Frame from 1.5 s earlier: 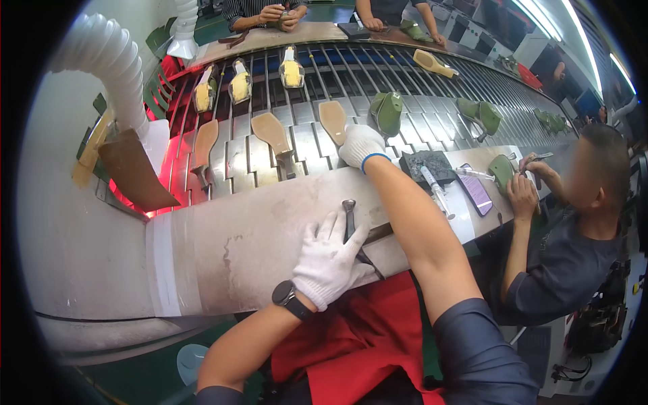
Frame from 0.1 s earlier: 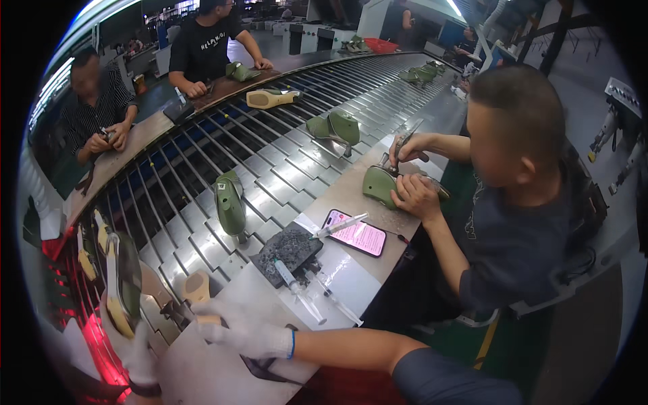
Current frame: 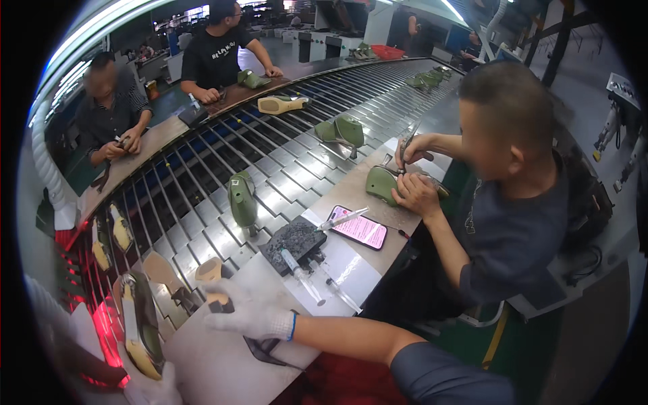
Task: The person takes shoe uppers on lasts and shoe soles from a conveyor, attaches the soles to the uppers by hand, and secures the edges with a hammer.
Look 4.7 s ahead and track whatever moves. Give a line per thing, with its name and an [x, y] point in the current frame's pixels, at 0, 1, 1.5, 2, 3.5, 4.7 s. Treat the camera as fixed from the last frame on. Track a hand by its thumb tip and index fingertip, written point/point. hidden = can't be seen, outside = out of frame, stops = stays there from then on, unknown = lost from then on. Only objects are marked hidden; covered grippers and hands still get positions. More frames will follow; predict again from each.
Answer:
green and silver shoe upper on a last: [140, 324] outside outside hidden hidden hidden
tan sole with silver heel: [214, 283] [213, 356] [211, 363] [272, 385] outside outside
left hand: [161, 366]/[123, 343] outside outside outside outside outside
right hand: [208, 313]/[209, 288] [223, 345]/[238, 359] [225, 372]/[228, 369] [311, 391]/[298, 383] outside outside

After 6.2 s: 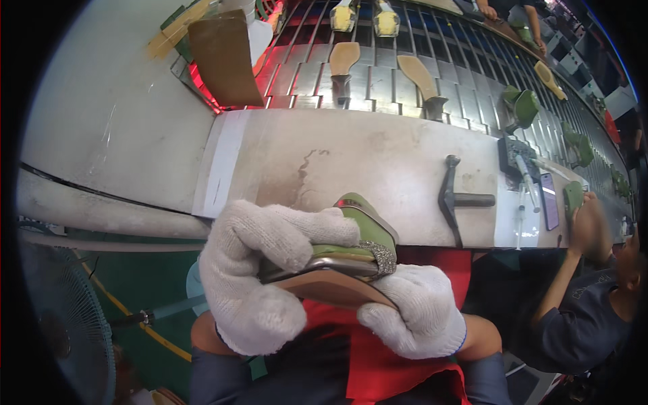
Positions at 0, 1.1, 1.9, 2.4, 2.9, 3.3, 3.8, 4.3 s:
green and silver shoe upper on a last: [344, 243] [368, 212] [335, 216] [306, 188] [298, 184] [296, 222] [316, 217] [328, 215]
tan sole with silver heel: [334, 289] [366, 254] [352, 236] [319, 229] [311, 227] [312, 240] [339, 225] [350, 214]
left hand: [304, 274]/[288, 252] [319, 197]/[315, 161] [325, 161]/[345, 154] [256, 147]/[335, 160] [246, 149]/[331, 163] [297, 149]/[325, 162] [320, 123]/[337, 131] [341, 126]/[358, 133]
right hand: [351, 312]/[357, 291] [364, 263]/[394, 191] [371, 241]/[381, 195] [341, 238]/[316, 202] [333, 231]/[307, 190] [322, 216]/[297, 185] [322, 159]/[336, 151] [344, 168]/[356, 151]

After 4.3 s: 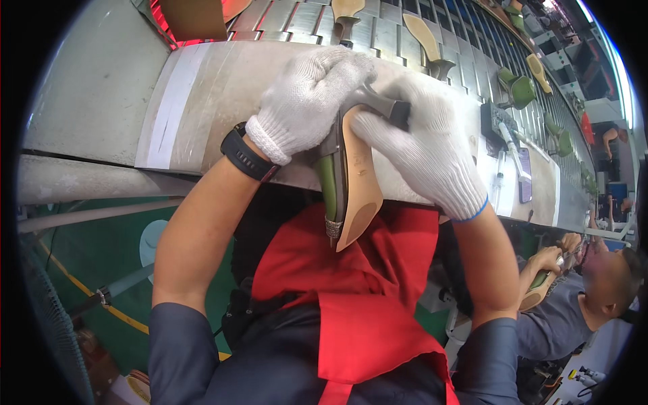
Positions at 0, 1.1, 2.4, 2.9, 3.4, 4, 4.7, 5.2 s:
green and silver shoe upper on a last: [331, 167] [336, 166] [321, 139] [318, 139] [315, 141] [307, 143] [339, 127] [355, 126]
tan sole with silver heel: [359, 167] [366, 162] [329, 172] [317, 184] [315, 184] [313, 214] [353, 158] [375, 140]
dark metal cobbler's hammer: [457, 156] [457, 156] [457, 156] [457, 156] [457, 156] [457, 156] [441, 145] [449, 178]
left hand: [363, 63]/[374, 76] [359, 57]/[375, 71] [312, 216]/[282, 154] [293, 187]/[293, 111] [300, 178]/[300, 106] [296, 175]/[305, 104] [308, 172]/[308, 98] [346, 165]/[368, 78]
right hand: [364, 112]/[374, 95] [348, 137]/[362, 117] [368, 163]/[368, 110] [340, 182]/[348, 164] [332, 179]/[343, 161] [333, 169]/[343, 150] [431, 143]/[441, 112] [420, 169]/[419, 139]

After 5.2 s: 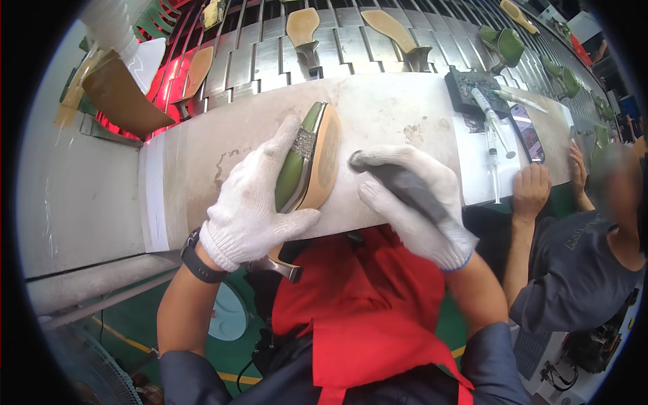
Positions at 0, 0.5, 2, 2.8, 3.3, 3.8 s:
tan sole with silver heel: [322, 177] [320, 180] [304, 205] [296, 210] stops
dark metal cobbler's hammer: [410, 190] [393, 162] [383, 217] [349, 259] [332, 271] [367, 214]
left hand: [304, 211]/[290, 119] [307, 218]/[303, 124] [311, 219]/[303, 125] [292, 216]/[286, 128] [278, 188]/[284, 135] [282, 179]/[284, 138]
right hand: [381, 188]/[368, 158] [344, 167]/[335, 140] [337, 217]/[355, 185] [316, 245]/[315, 216] [293, 258]/[283, 232] [330, 208]/[318, 178]

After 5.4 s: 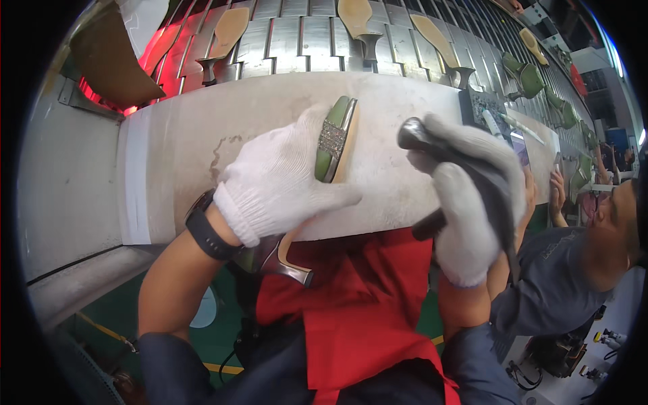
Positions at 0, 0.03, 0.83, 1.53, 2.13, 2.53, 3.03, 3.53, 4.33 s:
green and silver shoe upper on a last: [326, 162] [328, 160] [199, 97] [347, 275] [239, 186] [239, 190] [242, 189] [240, 188] [251, 191]
tan sole with silver heel: [309, 218] [310, 216] [263, 95] [377, 269] [281, 193] [279, 195] [284, 194] [281, 195] [287, 185]
dark metal cobbler's hammer: [481, 182] [493, 183] [426, 144] [536, 372] [379, 277] [407, 249] [344, 288] [367, 320] [333, 256]
left hand: [344, 193]/[323, 109] [343, 191]/[325, 111] [288, 137]/[238, 11] [378, 274]/[402, 165] [289, 233]/[264, 217] [295, 237]/[261, 219] [284, 239]/[276, 233] [282, 237]/[274, 230] [299, 252]/[287, 244]
right hand: [447, 169]/[451, 129] [443, 169]/[444, 132] [393, 119]/[383, 112] [421, 391]/[476, 315] [342, 277]/[337, 252] [357, 271]/[357, 218] [314, 288]/[302, 265] [337, 325]/[327, 297] [304, 262]/[287, 227]

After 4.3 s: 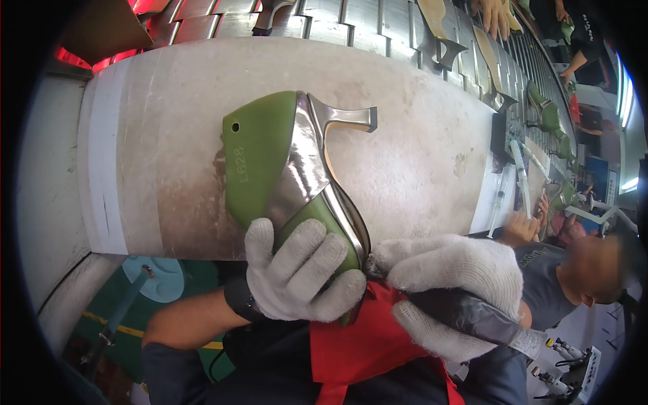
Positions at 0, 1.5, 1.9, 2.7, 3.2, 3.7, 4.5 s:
green and silver shoe upper on a last: [294, 192] [304, 205] [305, 205] [316, 221] [324, 207] [274, 183] [453, 11]
tan sole with silver heel: [344, 192] [336, 197] [340, 209] [360, 219] [362, 210] [374, 136] hidden
dark metal cobbler's hammer: [461, 312] [406, 146] [410, 156] [511, 246] [461, 257] [435, 169] [435, 169]
left hand: [346, 266]/[360, 272] [303, 245]/[308, 155] [300, 235]/[306, 157] [334, 246]/[373, 196] [328, 241]/[372, 193] [102, 214]/[269, 65] [343, 45]/outside
right hand: [399, 302]/[400, 276] [413, 109]/[380, 100] [408, 121]/[374, 126] [540, 242]/[512, 224] [495, 255]/[461, 255] [394, 255]/[466, 206] [455, 35]/[481, 30]

